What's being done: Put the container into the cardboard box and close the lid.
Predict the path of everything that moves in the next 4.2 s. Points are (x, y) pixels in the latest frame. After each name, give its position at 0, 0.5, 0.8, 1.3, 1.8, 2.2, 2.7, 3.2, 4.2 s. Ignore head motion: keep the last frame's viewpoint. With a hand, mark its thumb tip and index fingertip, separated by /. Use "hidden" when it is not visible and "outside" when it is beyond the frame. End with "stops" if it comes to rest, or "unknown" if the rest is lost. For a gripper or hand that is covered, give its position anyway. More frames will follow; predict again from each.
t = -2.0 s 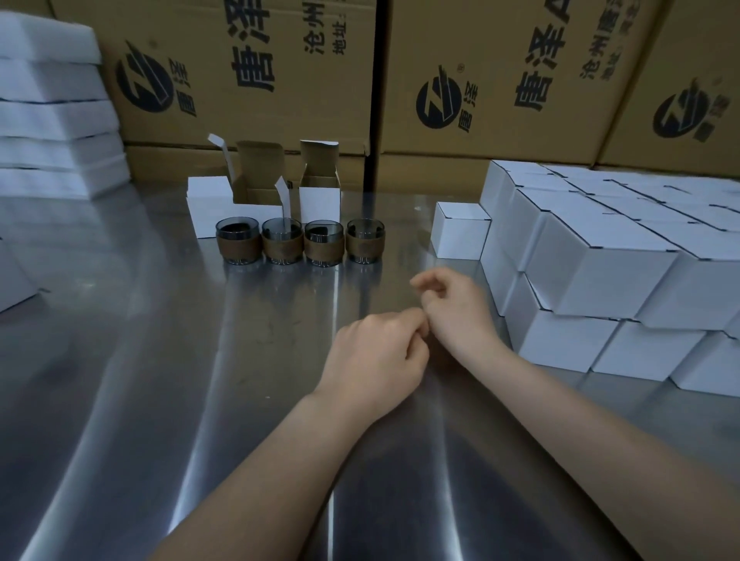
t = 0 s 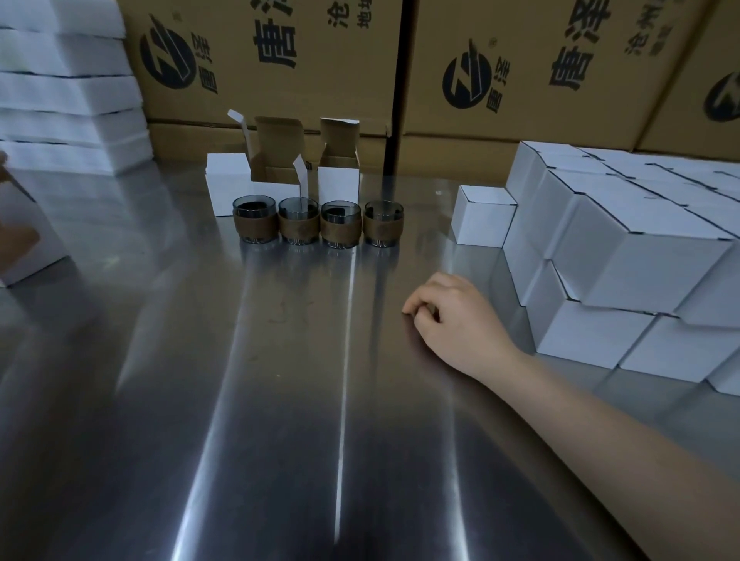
small white cardboard box: hidden hidden hidden (372, 257) (432, 249) (406, 268) (406, 262) (405, 263) (439, 319)
glass cup with brown sleeve: (256, 220) (256, 220) (256, 220) (256, 220) (256, 220) (256, 220) (256, 220) (262, 225) (423, 255)

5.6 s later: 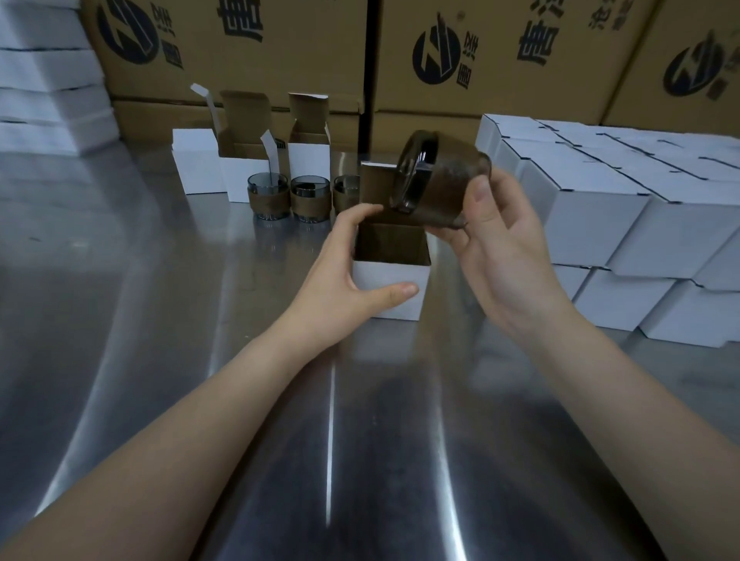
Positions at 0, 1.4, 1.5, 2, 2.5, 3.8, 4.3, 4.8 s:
small white cardboard box: (391, 268) (420, 283) (422, 284) (440, 275) (431, 272) (404, 288) stops
glass cup with brown sleeve: (439, 179) (437, 246) (440, 247) (463, 259) (455, 259) hidden hidden hidden
left hand: (416, 285)/(388, 208) (432, 304)/(400, 196) (433, 306)/(402, 198) (452, 317)/(436, 200) (441, 309)/(423, 199) (383, 255)/(374, 221) (383, 254)/(400, 233) (398, 263)/(407, 246)
right hand: (464, 166)/(452, 169) (419, 268)/(447, 197) (425, 273)/(448, 203) (441, 299)/(448, 237) (427, 294)/(431, 245) (419, 248)/(429, 200) (455, 244)/(421, 238) (422, 280)/(419, 248)

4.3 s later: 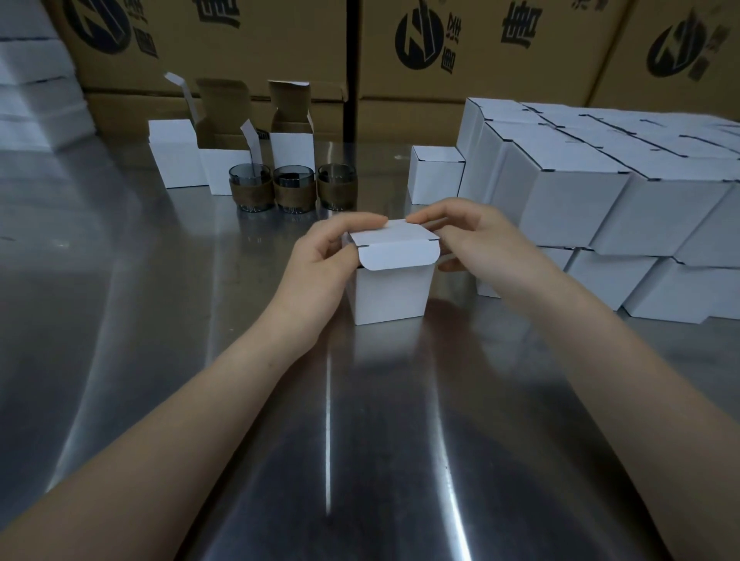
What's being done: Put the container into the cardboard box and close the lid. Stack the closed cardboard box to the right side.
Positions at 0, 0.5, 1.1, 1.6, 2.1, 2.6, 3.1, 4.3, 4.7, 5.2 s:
small white cardboard box: (391, 275) (389, 276) (390, 275) (390, 275) (389, 275) (389, 274) (379, 260) (438, 196) stops
left hand: (366, 241)/(383, 220) (381, 250)/(390, 233) (384, 247)/(387, 226) (386, 255)/(386, 230) (379, 247)/(391, 234) (378, 256)/(397, 233) (382, 244)/(343, 196) (382, 280)/(395, 286) (381, 274)/(397, 276) (285, 215)/(299, 207)
right hand: (439, 230)/(405, 224) (405, 266)/(402, 234) (409, 242)/(403, 230) (410, 253)/(404, 233) (409, 238)/(404, 234) (404, 250)/(401, 232) (379, 265)/(364, 245) (426, 216)/(429, 192) (410, 219)/(420, 162) (363, 246)/(359, 249)

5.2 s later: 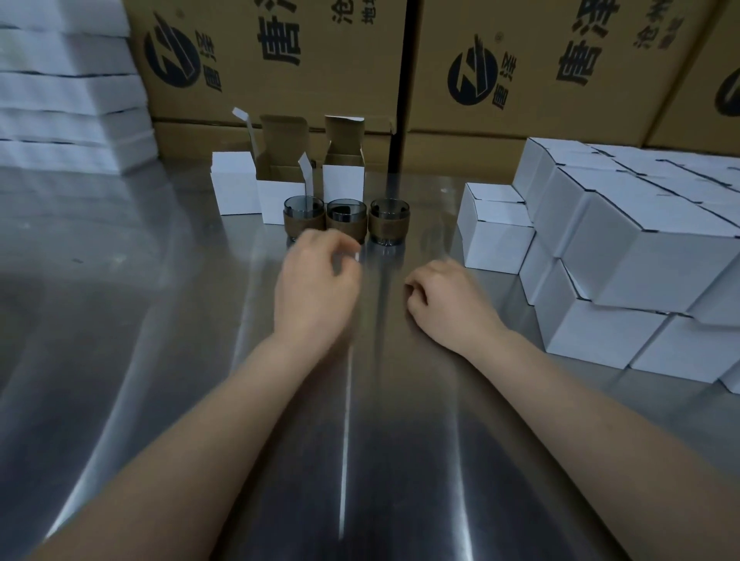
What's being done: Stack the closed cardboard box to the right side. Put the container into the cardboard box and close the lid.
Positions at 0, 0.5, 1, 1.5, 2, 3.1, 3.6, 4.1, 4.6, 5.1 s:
small white cardboard box: (283, 182) (291, 179) (284, 175) (271, 123) (349, 211) (370, 276) (336, 263) (342, 262) (351, 266) (392, 296)
glass cup with brown sleeve: (388, 221) (388, 221) (388, 221) (388, 221) (388, 221) (388, 221) (388, 221) (389, 216) (424, 183) (379, 220)
left hand: (345, 255)/(358, 247) (307, 185)/(301, 166) (319, 191)/(302, 174) (312, 151)/(282, 96) (418, 240)/(385, 169) (398, 277)/(344, 199) (361, 258)/(299, 211) (365, 263)/(301, 222) (375, 266)/(310, 222) (410, 289)/(358, 212)
right hand: (418, 287)/(412, 290) (415, 286)/(411, 286) (414, 287)/(412, 284) (415, 288)/(409, 284) (378, 272)/(419, 203) (383, 284)/(414, 219) (425, 242)/(422, 216) (372, 214)/(405, 198) (424, 169)/(448, 176) (388, 228)/(393, 185)

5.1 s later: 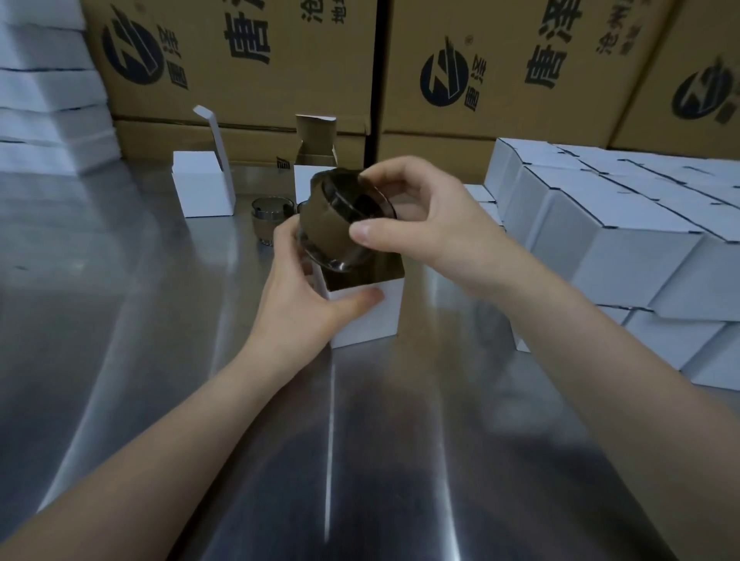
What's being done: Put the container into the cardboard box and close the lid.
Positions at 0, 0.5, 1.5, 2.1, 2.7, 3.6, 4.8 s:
small white cardboard box: (361, 298) (377, 303) (389, 312) (387, 308) (386, 310) (385, 313) (380, 314)
glass cup with brown sleeve: (342, 220) (381, 248) (384, 281) (391, 283) hidden hidden hidden
left hand: (379, 291)/(323, 212) (394, 305)/(344, 222) (406, 312)/(364, 224) (362, 253)/(381, 234) (362, 277)/(376, 252) (389, 297)/(384, 256) (380, 294)/(377, 260)
right hand: (351, 228)/(357, 184) (366, 261)/(378, 216) (357, 304)/(403, 274) (422, 252)/(411, 229) (413, 275)/(378, 257) (401, 292)/(374, 272) (395, 279)/(379, 262)

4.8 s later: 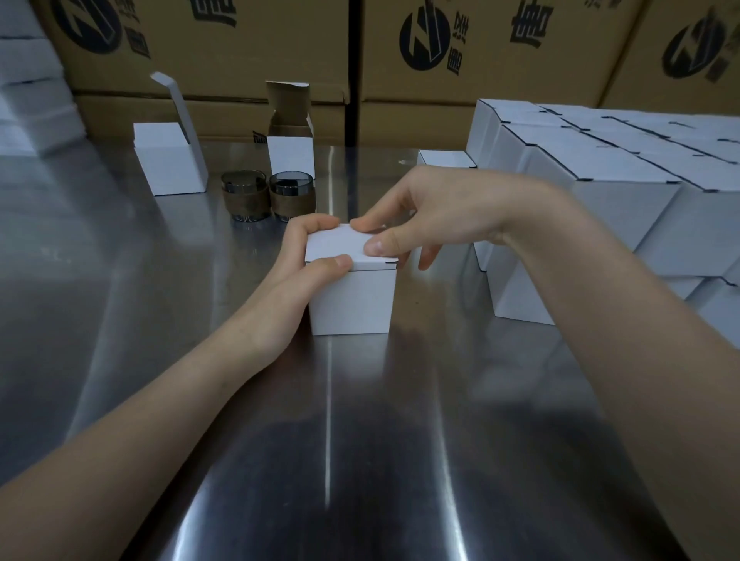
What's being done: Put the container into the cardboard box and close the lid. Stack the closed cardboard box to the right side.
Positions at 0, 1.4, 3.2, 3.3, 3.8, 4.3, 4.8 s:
small white cardboard box: (351, 283) (408, 254) (456, 230) stops
small white cardboard box: (170, 158) (170, 158) (170, 158) (170, 158) (171, 155) (183, 95) (338, 201)
left hand: (347, 261)/(345, 227) (335, 257)/(342, 233) (151, 159)/(120, 96) (151, 156)/(123, 91) (143, 153)/(137, 139) (176, 88)/(187, 83) (346, 206)/(353, 188)
right hand: (365, 246)/(351, 231) (420, 228)/(413, 224) (361, 261)/(345, 255) (362, 262)/(345, 256) (361, 261)/(346, 257) (355, 252)/(337, 209) (329, 252)/(369, 145)

